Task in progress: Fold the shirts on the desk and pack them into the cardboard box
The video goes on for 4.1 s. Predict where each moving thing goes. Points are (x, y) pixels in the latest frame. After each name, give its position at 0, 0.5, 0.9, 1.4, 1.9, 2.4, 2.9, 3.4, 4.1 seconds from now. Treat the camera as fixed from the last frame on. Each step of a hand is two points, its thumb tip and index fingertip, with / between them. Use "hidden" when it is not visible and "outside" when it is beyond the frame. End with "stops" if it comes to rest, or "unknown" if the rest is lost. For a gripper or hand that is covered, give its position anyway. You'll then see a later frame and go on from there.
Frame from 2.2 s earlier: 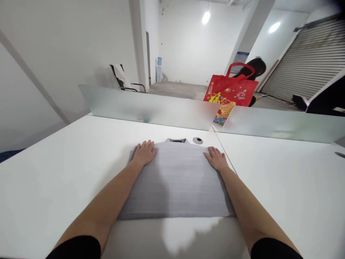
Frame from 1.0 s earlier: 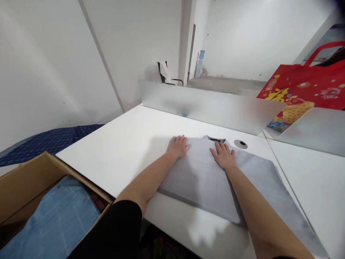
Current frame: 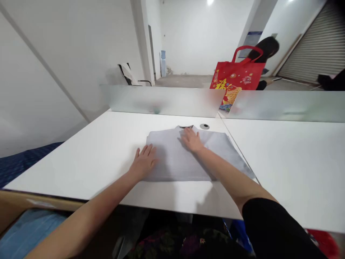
left hand: (159, 160)/(158, 150) (172, 171)/(173, 160) (155, 162)/(153, 152) (186, 143)/(184, 137) (185, 141)/(183, 136) (184, 137)/(183, 132) (177, 137)/(173, 132) (182, 137)/(181, 131) (186, 139)/(184, 134)
right hand: (183, 137)/(184, 131) (208, 169)/(209, 158) (230, 160)/(233, 152) (194, 143)/(196, 136) (186, 137)/(187, 132) (188, 136)/(189, 131) (186, 136)/(188, 131) (187, 136)/(190, 130) (218, 138)/(224, 134)

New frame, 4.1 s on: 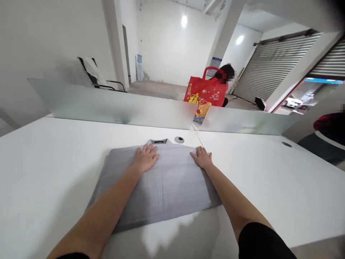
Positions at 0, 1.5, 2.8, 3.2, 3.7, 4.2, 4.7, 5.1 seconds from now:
left hand: (158, 154)/(157, 147) (161, 152)/(158, 147) (161, 155)/(159, 149) (156, 183)/(156, 173) (89, 234)/(114, 213) (125, 219)/(145, 204) (121, 181)/(124, 171) (132, 154)/(129, 148)
right hand: (192, 151)/(197, 147) (162, 150)/(166, 143) (202, 179)/(203, 167) (200, 192)/(200, 176) (226, 201)/(212, 189) (205, 192)/(197, 178) (195, 173)/(197, 163) (184, 153)/(189, 147)

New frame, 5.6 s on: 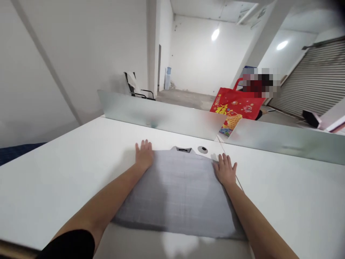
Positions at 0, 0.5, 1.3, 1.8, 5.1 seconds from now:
light gray collared shirt: (182, 191) (182, 191) (185, 192) (157, 190) (93, 236)
left hand: (155, 151)/(153, 145) (167, 163)/(166, 155) (185, 171)/(182, 162) (149, 153)/(155, 164) (27, 235)/(43, 205)
right hand: (212, 163)/(216, 156) (204, 168)/(203, 161) (228, 189)/(229, 190) (147, 177)/(148, 170) (130, 238)/(133, 212)

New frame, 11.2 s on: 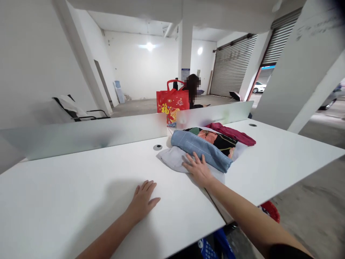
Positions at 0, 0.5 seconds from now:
light gray collared shirt: (182, 160) (193, 140)
pile of assorted clothes: (210, 146) (221, 135)
red plaid shirt: (232, 133) (243, 133)
right hand: (191, 170)/(183, 164) (201, 143)/(200, 140)

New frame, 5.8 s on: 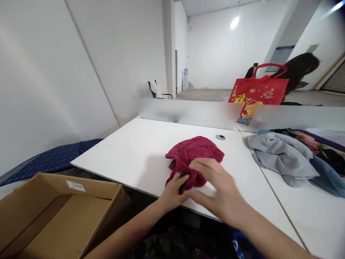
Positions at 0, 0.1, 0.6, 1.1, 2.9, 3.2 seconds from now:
red plaid shirt: (194, 157) (195, 157) (207, 174) (213, 187) (208, 136) (205, 163)
left hand: (190, 192)/(194, 179) (193, 199)/(197, 183) (195, 169)/(184, 152) (167, 161)/(168, 149) (159, 52)/(159, 55) (182, 105)/(182, 100)
right hand: (188, 182)/(189, 168) (187, 173)/(188, 169) (224, 160)/(222, 153) (283, 145)/(282, 138) (320, 48)/(317, 35) (236, 113)/(235, 111)

